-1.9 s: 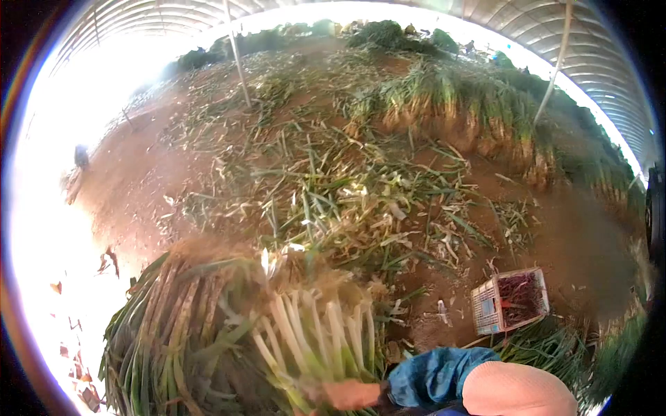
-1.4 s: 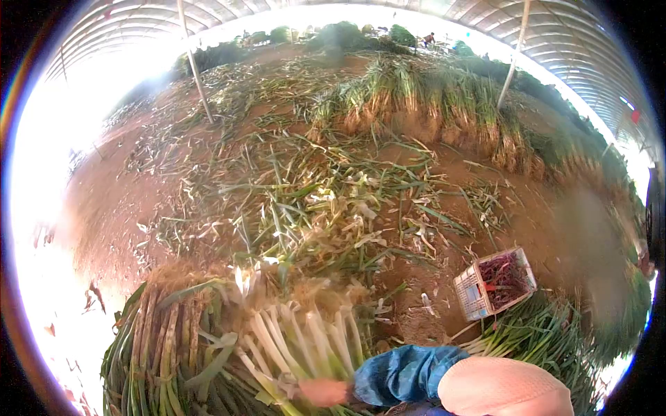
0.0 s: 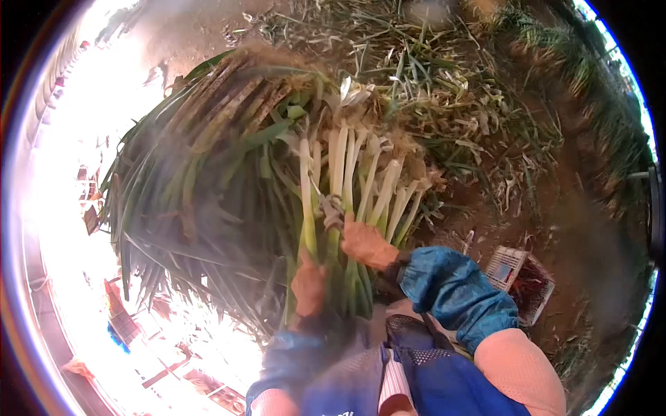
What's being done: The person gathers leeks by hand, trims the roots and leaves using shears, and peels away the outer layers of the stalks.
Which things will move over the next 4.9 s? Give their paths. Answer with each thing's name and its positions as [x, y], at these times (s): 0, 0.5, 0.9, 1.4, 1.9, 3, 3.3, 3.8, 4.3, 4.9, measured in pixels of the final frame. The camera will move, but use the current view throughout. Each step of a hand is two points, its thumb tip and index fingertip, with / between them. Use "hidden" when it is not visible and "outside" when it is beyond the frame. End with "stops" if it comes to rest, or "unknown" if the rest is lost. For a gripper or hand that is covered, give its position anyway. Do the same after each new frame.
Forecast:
metal trimming tool with thin tip: [332, 212] [324, 212] [351, 209] [349, 192] [359, 193] [280, 255] [300, 215] [320, 237] [334, 249] [323, 251]
leek: [308, 213] [307, 218] [325, 194] [327, 193] [328, 202] [325, 189] stops
leek: hidden hidden hidden hidden hidden [228, 167] [237, 183] [268, 171] [303, 168] [298, 179]
left hand: [324, 266]/[301, 244] [313, 272]/[310, 257] [341, 208]/[335, 195] [349, 204]/[342, 190] [346, 205]/[341, 191] [246, 265]/[241, 249] [291, 283]/[287, 267] [269, 182]/[263, 174] [312, 201]/[305, 192] [317, 217]/[310, 208]
right hand: [349, 241]/[352, 225] [337, 232]/[335, 226] [363, 234]/[370, 213] [362, 215]/[366, 208] [366, 213]/[370, 207] [310, 287]/[311, 256] [320, 249]/[325, 226] [333, 261]/[330, 243] [358, 276]/[360, 258] [340, 269]/[341, 254]

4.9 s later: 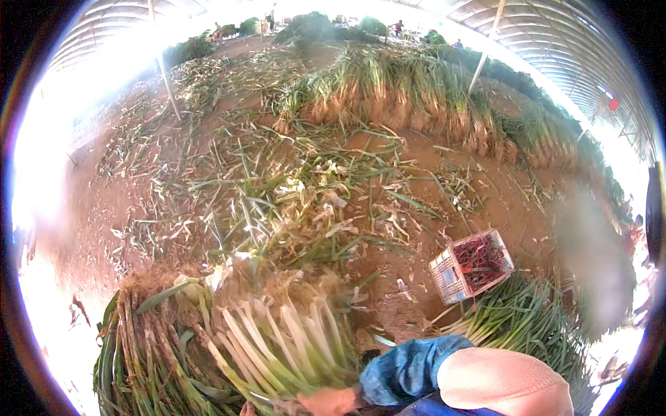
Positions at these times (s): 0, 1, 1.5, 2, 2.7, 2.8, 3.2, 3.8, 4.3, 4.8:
metal trimming tool with thin tip: [285, 405] [275, 388] [283, 402] [287, 409] [251, 381] [255, 388] [289, 381] [271, 370] [272, 371] [266, 412]
leek: [227, 371] [230, 376] [230, 376] [239, 400] [246, 414] [235, 413] [203, 359] [247, 387] [224, 392] [224, 392]
leek: hidden hidden hidden [179, 384] [179, 384] [179, 384] [179, 384] [179, 384] [174, 380] [201, 392]
left hand: [257, 388]/[249, 385] [242, 382]/[233, 380] [254, 396]/[251, 397] [277, 415]/outside outside outside [233, 378]/[222, 371] [293, 410]/[283, 409] [198, 393]/[195, 394] [235, 405]/[226, 405]
right hand: [307, 407]/[299, 397] [300, 396]/[297, 386] [303, 402]/[299, 393] [314, 414]/[306, 399] [275, 391]/[266, 378] [282, 396]/[275, 384] [315, 398]/[304, 376] [294, 376]/[286, 360] [295, 384]/[289, 367] outside/[284, 401]

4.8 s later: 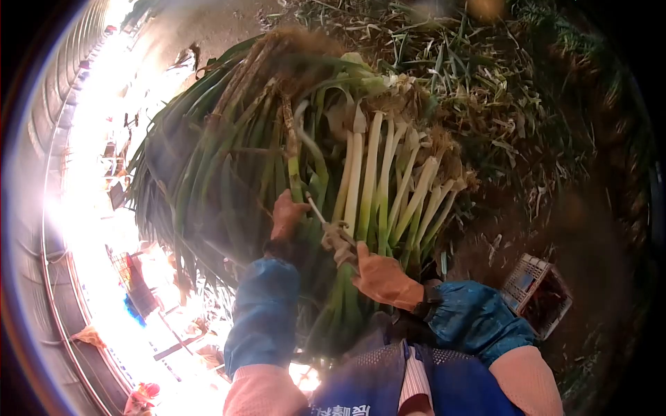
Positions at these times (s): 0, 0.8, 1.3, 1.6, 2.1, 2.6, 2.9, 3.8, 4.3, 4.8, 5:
metal trimming tool with thin tip: [338, 240] [346, 247] [342, 227] [392, 224] [380, 215] [369, 225] [352, 245] [353, 257] [339, 262] [337, 242] [336, 215]
leek: [295, 172] [312, 224] [292, 200] [361, 186] stops
slender leek: hidden hidden hidden hidden [339, 190] [326, 197] stops
leek: hidden hidden hidden hidden [280, 134] [290, 140] [303, 166] [318, 207] [305, 208] [305, 211] [308, 216]
left hand: [306, 206]/[296, 200] [327, 275]/[320, 267] [311, 258]/[293, 231] [344, 231]/[335, 204] [330, 233]/[326, 224] [288, 172]/[280, 171] [302, 208]/[298, 202] [313, 238]/[320, 221] [304, 238]/[293, 234] [307, 257]/[298, 249] [309, 266]/[300, 257]
right hand: [356, 276]/[366, 244] [368, 274]/[372, 256] [362, 257]/[370, 238] [398, 261]/[407, 243] [395, 239]/[402, 223] [380, 261]/[392, 235] [366, 281]/[378, 250] [371, 290]/[378, 269] [360, 297]/[365, 276] [359, 270]/[366, 246] [353, 243]/[359, 220]

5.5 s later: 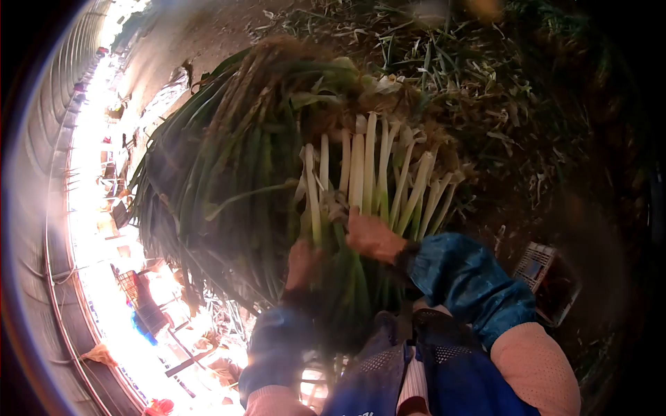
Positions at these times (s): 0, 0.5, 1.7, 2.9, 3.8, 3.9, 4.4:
metal trimming tool with thin tip: [334, 206] [360, 228] [396, 202] [341, 258] [353, 234] [361, 231] [349, 188]
leek: [313, 208] [320, 185] [380, 191] [395, 189] stops
thick leek: hidden hidden hidden [304, 202] [318, 203] [322, 202] [331, 204]
left hand: [320, 250]/[312, 244] [329, 228]/[321, 218] [374, 238]/[366, 229] [317, 264]/[313, 266] [325, 247]/[318, 245] [334, 253]/[326, 250] [340, 266]/[331, 258]
right hand: [353, 233]/[359, 217] [377, 258]/[384, 240] [411, 227]/[418, 204] [365, 287]/[370, 262] [372, 265]/[380, 245] [377, 262]/[385, 243] [364, 215]/[370, 202]

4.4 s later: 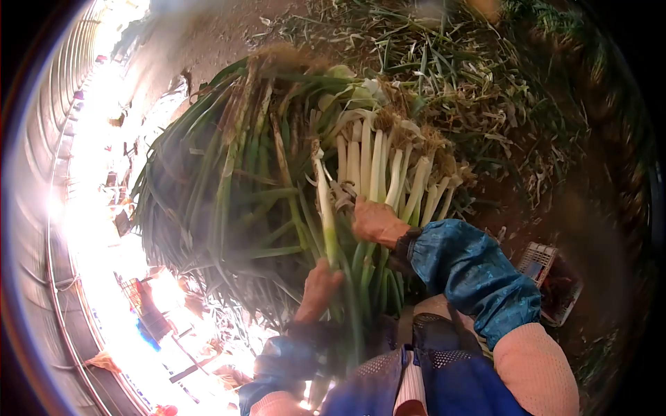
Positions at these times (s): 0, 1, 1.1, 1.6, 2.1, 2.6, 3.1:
metal trimming tool with thin tip: [344, 197] [396, 196] [401, 200] [393, 176] [381, 202] [369, 222] [349, 261]
thick leek: [326, 213] [377, 200] [378, 200] [375, 196] [373, 212] [378, 191] [378, 191]
thin leek: [285, 177] [285, 177] [285, 177] [285, 177] [285, 177] [291, 183] [294, 195]
left hand: [337, 273]/[329, 265] [367, 258]/[352, 252] [366, 260]/[353, 252] [363, 259]/[360, 247] [366, 270]/[359, 258] [301, 215]/[293, 215] [311, 229]/[320, 226]
right hand: [360, 222]/[366, 209] [405, 225]/[414, 209] [409, 229]/[420, 212] [405, 203]/[411, 193] [398, 228]/[407, 211] [385, 256]/[392, 231] [376, 287]/[379, 264]

